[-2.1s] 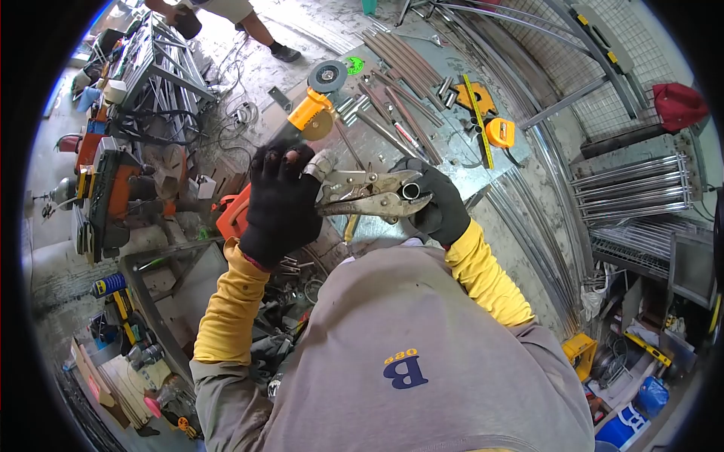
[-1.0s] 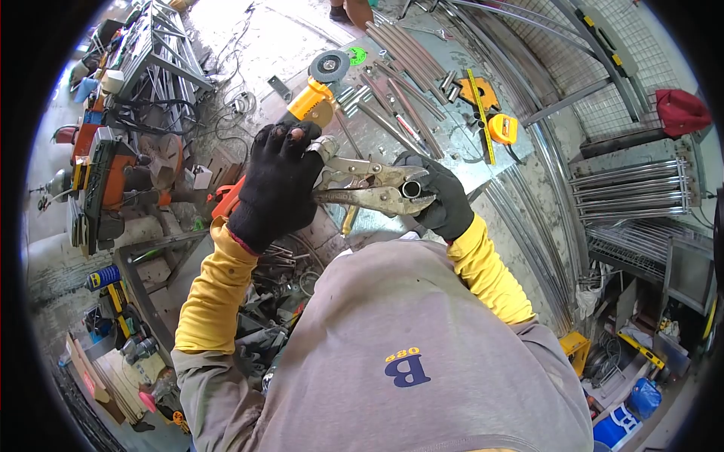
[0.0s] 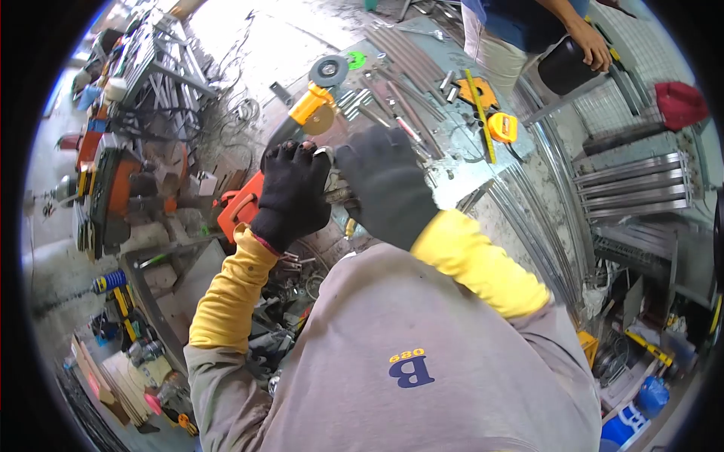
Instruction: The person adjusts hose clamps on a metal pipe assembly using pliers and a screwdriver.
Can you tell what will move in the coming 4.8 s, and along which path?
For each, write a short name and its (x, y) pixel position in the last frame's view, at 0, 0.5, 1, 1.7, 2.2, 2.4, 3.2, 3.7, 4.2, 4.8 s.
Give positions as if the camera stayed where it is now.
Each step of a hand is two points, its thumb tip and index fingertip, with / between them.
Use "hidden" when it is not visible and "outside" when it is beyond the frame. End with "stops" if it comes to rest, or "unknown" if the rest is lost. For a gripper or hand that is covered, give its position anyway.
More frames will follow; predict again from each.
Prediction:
metal locking pliers: (339, 190) (327, 186) (342, 180) (344, 183) (366, 185) (368, 188) (363, 190) (374, 197) (383, 207) (394, 226)
short steel tube piece: hidden hidden hidden hidden (407, 175) (408, 180) (402, 184) (415, 195) (421, 204) (424, 218)
left hand: (320, 193)/(325, 160) (323, 189)/(316, 143) (344, 189)/(330, 169) (350, 192)/(333, 171) (311, 205)/(306, 159) (312, 205)/(313, 158) (308, 202)/(309, 154) (309, 204)/(320, 153) (311, 207)/(329, 162) (345, 242)/(347, 205)
right hand: (352, 184)/(349, 157) (343, 170)/(336, 165) (342, 171)/(345, 160) (350, 181)/(346, 166) (401, 138)/(381, 151) (400, 168)/(383, 166) (414, 168)/(398, 144) (429, 180)/(402, 139) (408, 201)/(406, 152) (432, 215)/(414, 186)

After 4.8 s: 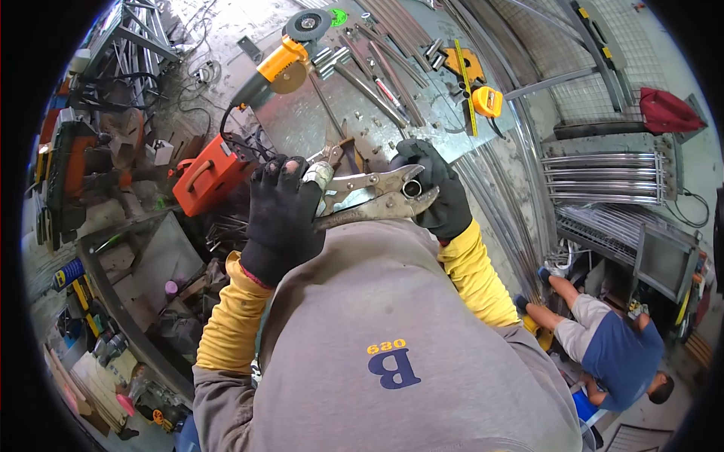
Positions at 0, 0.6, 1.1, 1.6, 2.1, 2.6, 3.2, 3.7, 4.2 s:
metal locking pliers: (376, 195) (345, 221) (332, 227) (330, 223) (330, 222) (331, 222) (335, 220) (298, 182) (222, 185)
short steel tube piece: (412, 189) (367, 206) hidden hidden hidden hidden hidden (329, 168) (328, 176)
left hand: (319, 213)/(322, 170) (321, 248)/(318, 220) (316, 243)/(315, 226) (318, 240)/(318, 225) (323, 243)/(319, 226) (327, 243)/(320, 226) (321, 235)/(316, 218) (259, 202)/(258, 152) (241, 238)/(241, 207)
right hand: (422, 186)/(401, 152) (400, 190)/(370, 187) (356, 203)/(357, 202) (353, 189)/(348, 194) (349, 189)/(346, 195) (349, 190)/(346, 196) (356, 193)/(349, 195) (326, 185)/(322, 159) (347, 156)/(319, 160)

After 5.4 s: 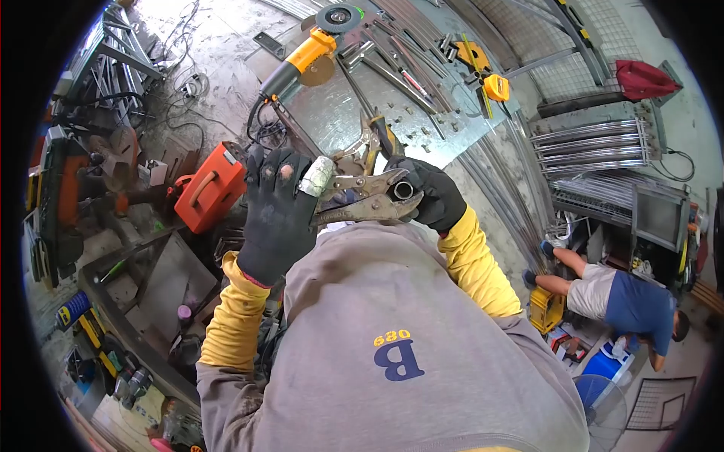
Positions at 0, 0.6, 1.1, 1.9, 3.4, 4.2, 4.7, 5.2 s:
metal locking pliers: (368, 197) (382, 209) (388, 216) (379, 209) (372, 210) (372, 209) (383, 202) (387, 204)
short steel tube piece: (403, 190) (413, 201) (412, 206) (399, 194) hidden hidden (416, 193) (423, 196)
left hand: (305, 203)/(320, 162) (335, 214)/(341, 178) (355, 231)/(356, 195) (352, 228)/(348, 206) (361, 232)/(354, 211) (361, 231)/(354, 206) (340, 213)/(345, 173) (350, 214)/(346, 167)
right hand: (393, 203)/(387, 169) (401, 220)/(400, 184) (416, 214)/(398, 202) (410, 185)/(384, 190) (389, 174)/(384, 177) (393, 176)/(390, 179) (404, 190)/(405, 181) (424, 189)/(410, 182)

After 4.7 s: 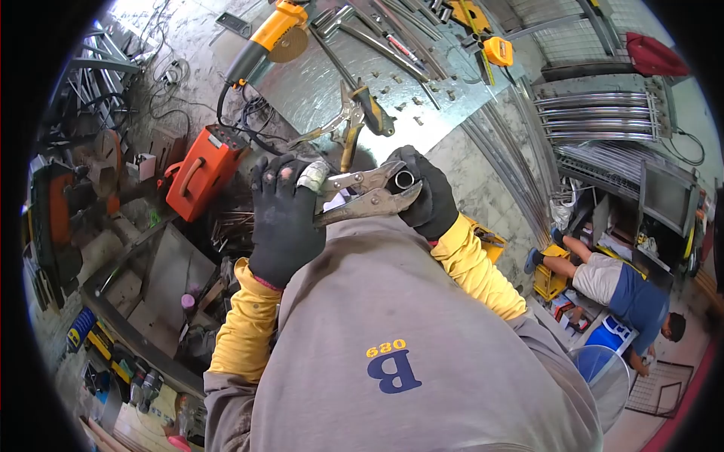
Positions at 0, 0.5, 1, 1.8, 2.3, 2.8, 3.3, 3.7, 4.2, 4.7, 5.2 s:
metal locking pliers: (366, 193) (369, 198) (368, 209) (361, 211) (366, 205) (251, 174) (252, 187) (260, 194) (276, 188) (272, 178) (357, 213)
short steel tube piece: (404, 180) (412, 185) (413, 195) (412, 200) (413, 200) (442, 151) (423, 134) (414, 145) (416, 155) (394, 166) (401, 169)
left hand: (320, 207)/(319, 165) (330, 210)/(317, 162) (319, 216)/(314, 171) (303, 214)/(311, 176) (313, 220)/(313, 182) (281, 224)/(278, 196) (294, 237)/(294, 223) (290, 235)/(287, 220) (300, 234)/(298, 213) (299, 224)/(298, 201) (312, 241)/(307, 199)
right hand: (390, 178)/(391, 166) (412, 178)/(397, 169) (401, 193)/(395, 167) (424, 184)/(396, 178) (428, 184)/(399, 178) (472, 164)/(440, 121) (437, 115)/(419, 133) (432, 131)/(427, 136) (443, 139)/(438, 153) (423, 151)/(401, 123) (417, 170)/(402, 132)

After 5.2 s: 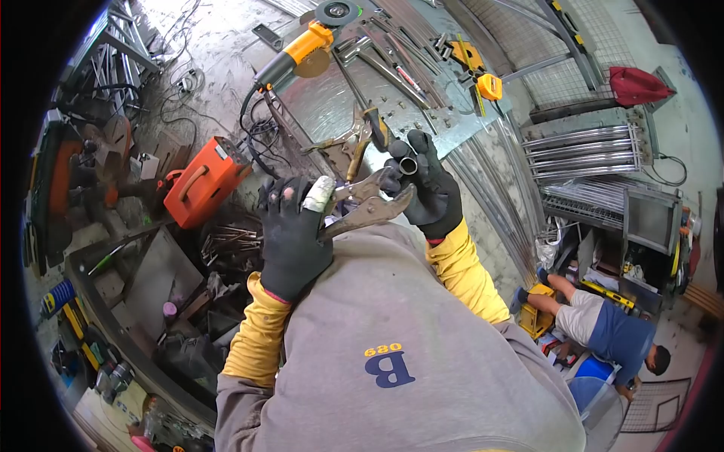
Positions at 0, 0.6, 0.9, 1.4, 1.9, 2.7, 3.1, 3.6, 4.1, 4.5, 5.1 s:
short steel tube piece: (407, 166) (401, 182) (401, 183) (394, 185) (392, 179) (402, 189) (397, 192) (386, 185) (383, 180) stops
left hand: (319, 228)/(324, 182) (315, 207)/(328, 168) (315, 206)/(328, 166) (316, 203)/(329, 166) (325, 208)/(324, 170) (329, 208)/(330, 171) (334, 218)/(337, 182) (338, 223)/(339, 198) (342, 222)/(343, 199) (341, 224)/(340, 200) (345, 228)/(338, 208)
right hand: (422, 166)/(409, 136) (406, 187)/(395, 168) (403, 187)/(401, 152) (395, 192)/(388, 157) (389, 191)/(387, 163) (407, 197)/(401, 162) (411, 203)/(398, 172) (406, 190)/(384, 174) (398, 161)/(383, 160) (371, 167)/(368, 170) (367, 165)/(367, 171)

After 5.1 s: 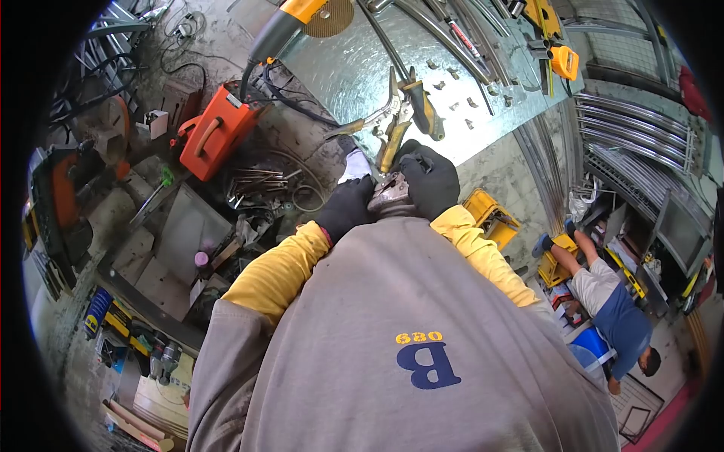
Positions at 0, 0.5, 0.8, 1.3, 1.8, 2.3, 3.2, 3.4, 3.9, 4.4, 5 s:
metal locking pliers: (389, 192) (402, 184) (409, 204) (415, 215) (418, 221) (419, 217) (413, 209) (412, 214) (408, 228) (410, 226) (413, 230)
short steel tube piece: (425, 175) (426, 177) (441, 195) (447, 205) (451, 212) (452, 212) (447, 207) (450, 207) (449, 225) (454, 232) (451, 234)
left hand: (379, 212)/(371, 188) (370, 207)/(365, 183) (372, 212)/(369, 179) (377, 214)/(379, 184) (383, 216)/(391, 192) (381, 213)/(385, 191) (373, 219)/(374, 195) (368, 215)/(379, 187) (361, 218)/(372, 194) (364, 216)/(376, 193) (370, 222)/(381, 199)
right hand: (406, 157)/(406, 160) (439, 160)/(421, 158) (446, 182)/(425, 182) (456, 184)/(435, 189) (438, 208)/(438, 199) (444, 210)/(438, 187) (439, 206)/(431, 191) (457, 191)/(435, 189) (462, 203)/(433, 197) (468, 209)/(435, 206) (462, 214)/(435, 206)

